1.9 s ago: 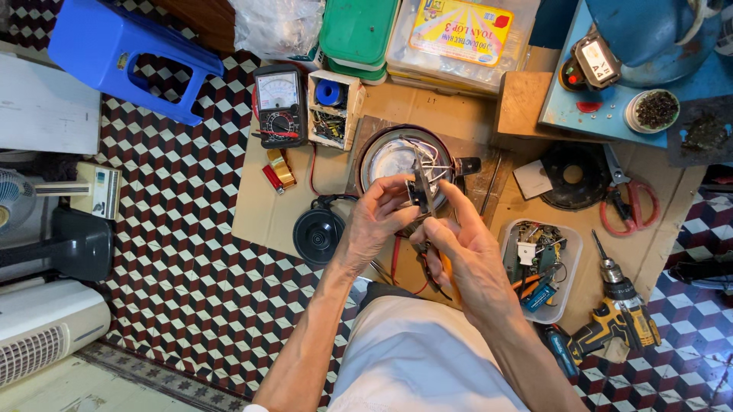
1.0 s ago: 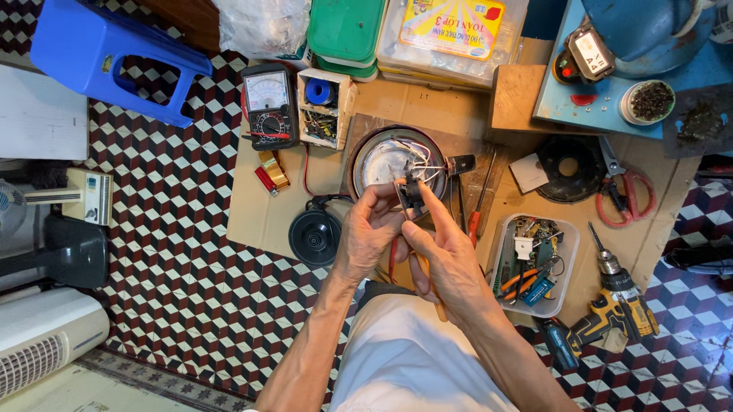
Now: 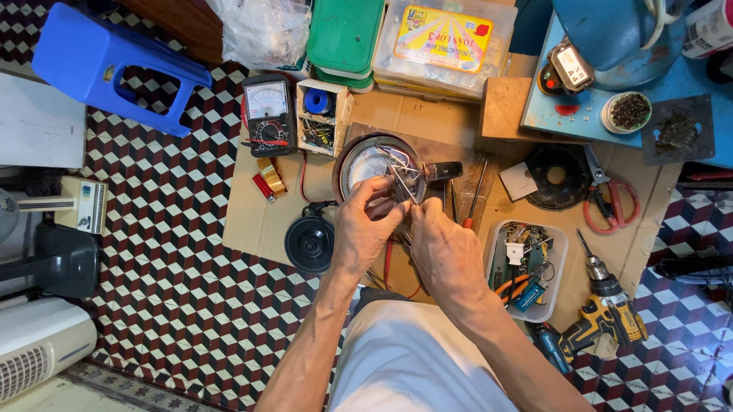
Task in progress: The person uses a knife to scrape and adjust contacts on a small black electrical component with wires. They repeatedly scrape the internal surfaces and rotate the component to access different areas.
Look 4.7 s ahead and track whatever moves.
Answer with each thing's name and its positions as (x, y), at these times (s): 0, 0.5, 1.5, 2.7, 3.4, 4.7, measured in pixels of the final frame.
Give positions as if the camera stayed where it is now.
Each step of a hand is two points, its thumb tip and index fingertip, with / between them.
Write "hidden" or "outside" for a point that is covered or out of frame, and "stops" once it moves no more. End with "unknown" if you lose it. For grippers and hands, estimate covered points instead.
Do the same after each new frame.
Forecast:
knife with orange handle: (416, 206) (413, 192) (420, 201) (431, 256) (438, 251) (412, 228)
left hand: (406, 205)/(395, 178) (398, 194)/(387, 168) (401, 200)/(394, 176) (391, 197)/(397, 172) (378, 172)/(391, 170) (381, 167)/(393, 173)
right hand: (414, 213)/(426, 215) (407, 199)/(423, 210) (418, 206)/(430, 214) (425, 276)/(425, 251) (418, 272)/(423, 243) (410, 239)/(412, 216)

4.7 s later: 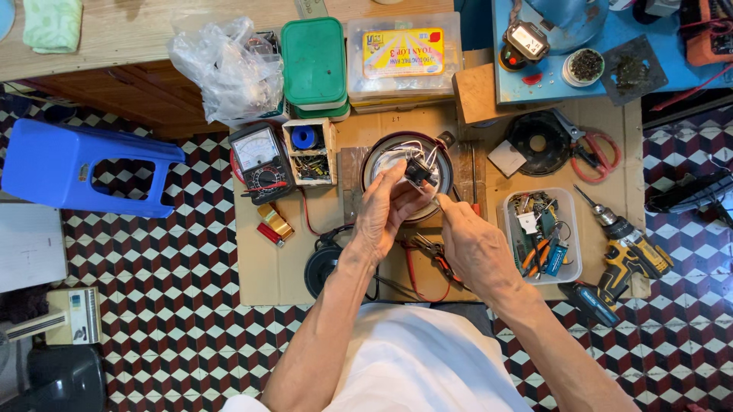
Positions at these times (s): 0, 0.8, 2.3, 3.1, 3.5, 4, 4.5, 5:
small black electrical component with wires: (418, 173) (414, 155) (418, 167) (409, 168) (406, 173) stops
knife with orange handle: (444, 208) (442, 200) (440, 193) (432, 181) (431, 176) (434, 178) (427, 175) (456, 194)
left hand: (398, 164)/(407, 168) (388, 144)/(410, 154) (398, 166)/(421, 153) (390, 157)/(403, 151) (389, 160)/(397, 156) (387, 156)/(397, 155) (383, 161)/(395, 159) (382, 161)/(402, 158)
right hand: (446, 219)/(440, 198) (428, 172)/(422, 146) (420, 186)/(421, 156) (429, 191)/(438, 185) (428, 184)/(433, 166) (430, 189)/(430, 158) (426, 180)/(427, 172) (465, 219)/(455, 190)

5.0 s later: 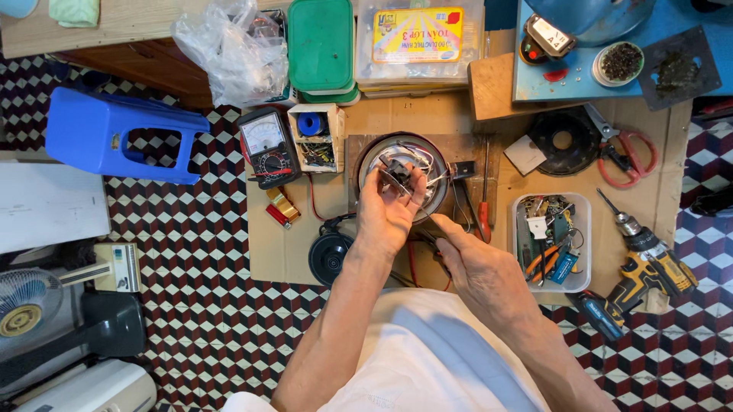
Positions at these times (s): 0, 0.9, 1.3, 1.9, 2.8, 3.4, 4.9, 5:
small black electrical component with wires: (396, 177) (403, 177) (398, 174) (402, 172) (405, 172) (404, 182) (416, 196) (416, 196)
knife with orange handle: (436, 220) (422, 212) (428, 215) (463, 229) (476, 208) (477, 206) (459, 185) (459, 186)
left hand: (376, 168)/(397, 165) (400, 192)/(392, 162) (405, 187)/(386, 159) (389, 175)/(388, 157) (397, 176)/(392, 158) (395, 177)/(392, 173) (414, 210)/(405, 186) (414, 211)/(405, 187)
right hand: (441, 248)/(436, 215) (422, 229)/(419, 204) (435, 238)/(427, 207) (466, 243)/(461, 220) (477, 216)/(465, 208) (468, 213)/(462, 210) (442, 185)/(440, 193) (441, 185)/(439, 193)

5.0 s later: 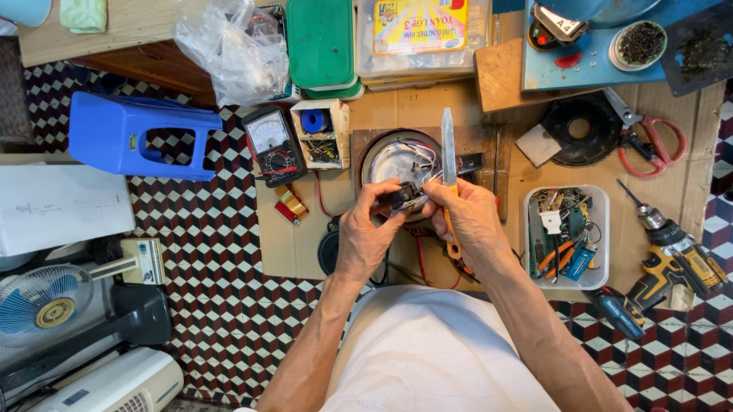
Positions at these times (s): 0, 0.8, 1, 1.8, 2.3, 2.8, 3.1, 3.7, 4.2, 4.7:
small black electrical component with wires: (405, 197) (402, 204) (406, 197) (404, 207) (413, 213) (408, 207) (407, 212) (390, 210) (391, 201) (392, 194)
knife with orange handle: (450, 185) (449, 187) (450, 188) (447, 193) (461, 197) (462, 197) (460, 205) (498, 211) (441, 194) (443, 181)
left hand: (404, 212)/(394, 188) (410, 220)/(394, 191) (389, 196)/(387, 186) (393, 233)/(403, 216) (404, 246)/(399, 203) (407, 218)/(406, 191) (402, 223)/(405, 196) (390, 218)/(391, 195) (391, 210)/(389, 187) (395, 205)/(393, 178)
right hand: (430, 185)/(429, 193) (428, 187)/(427, 192) (430, 189)/(429, 195) (430, 187)/(430, 204) (435, 192)/(443, 210) (438, 192)/(438, 204) (433, 197)/(430, 203) (470, 202)/(463, 203) (419, 194)/(412, 193) (422, 186)/(419, 193)

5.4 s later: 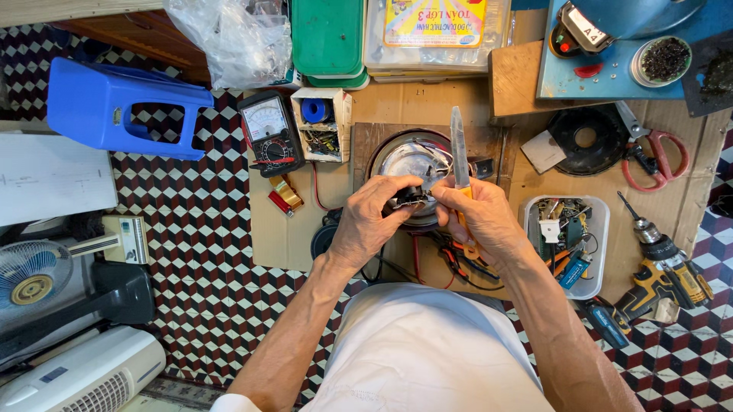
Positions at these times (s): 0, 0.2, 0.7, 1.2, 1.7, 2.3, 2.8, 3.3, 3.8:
small black electrical component with wires: (409, 197) (408, 197) (410, 198) (410, 199) (414, 193) (418, 199) (423, 200) (427, 191) (418, 184)
knife with orange handle: (463, 187) (462, 187) (462, 187) (464, 188) (474, 188) (464, 185) (467, 180) (473, 175) (473, 176)
left hand: (416, 210)/(416, 181) (414, 211)/(417, 182) (414, 213)/(417, 184) (415, 211)/(417, 183) (423, 198)/(423, 180) (423, 192)/(417, 189) (422, 191)/(415, 189) (424, 179)/(426, 181) (424, 198)/(425, 176)
right hand: (439, 190)/(435, 197) (439, 191)/(435, 197) (439, 192)/(437, 198) (440, 192)/(438, 198) (449, 187)/(443, 189) (441, 187)/(435, 190) (441, 182)/(438, 189) (449, 173)/(445, 182) (448, 177)/(444, 185)

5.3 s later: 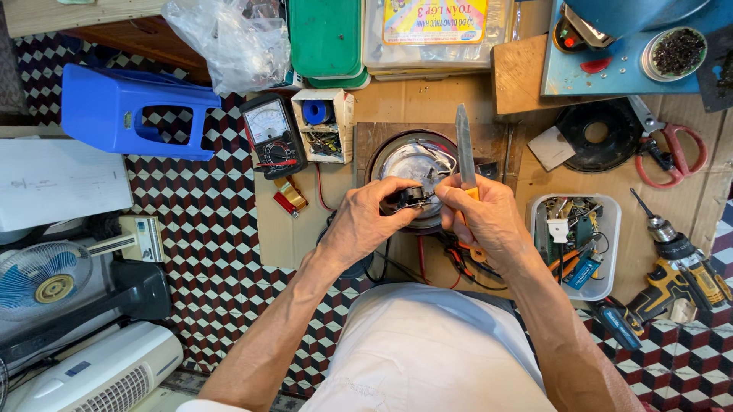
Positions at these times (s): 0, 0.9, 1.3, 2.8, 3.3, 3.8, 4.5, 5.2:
small black electrical component with wires: (408, 199) (409, 199) (408, 192) (408, 191) (411, 189) (412, 188) (417, 186) (418, 186)
knife with orange handle: (470, 187) (470, 189) (498, 203) (477, 251) stops
left hand: (416, 213)/(416, 187) (418, 211)/(411, 182) (400, 191)/(410, 172) (389, 192)/(405, 172) (391, 200)/(407, 168) (395, 204)/(407, 168) (409, 212)/(411, 166) (409, 207)/(407, 162)
right hand: (442, 189)/(440, 195) (445, 190)/(439, 193) (479, 205)/(477, 189) (472, 256)/(462, 238) stops

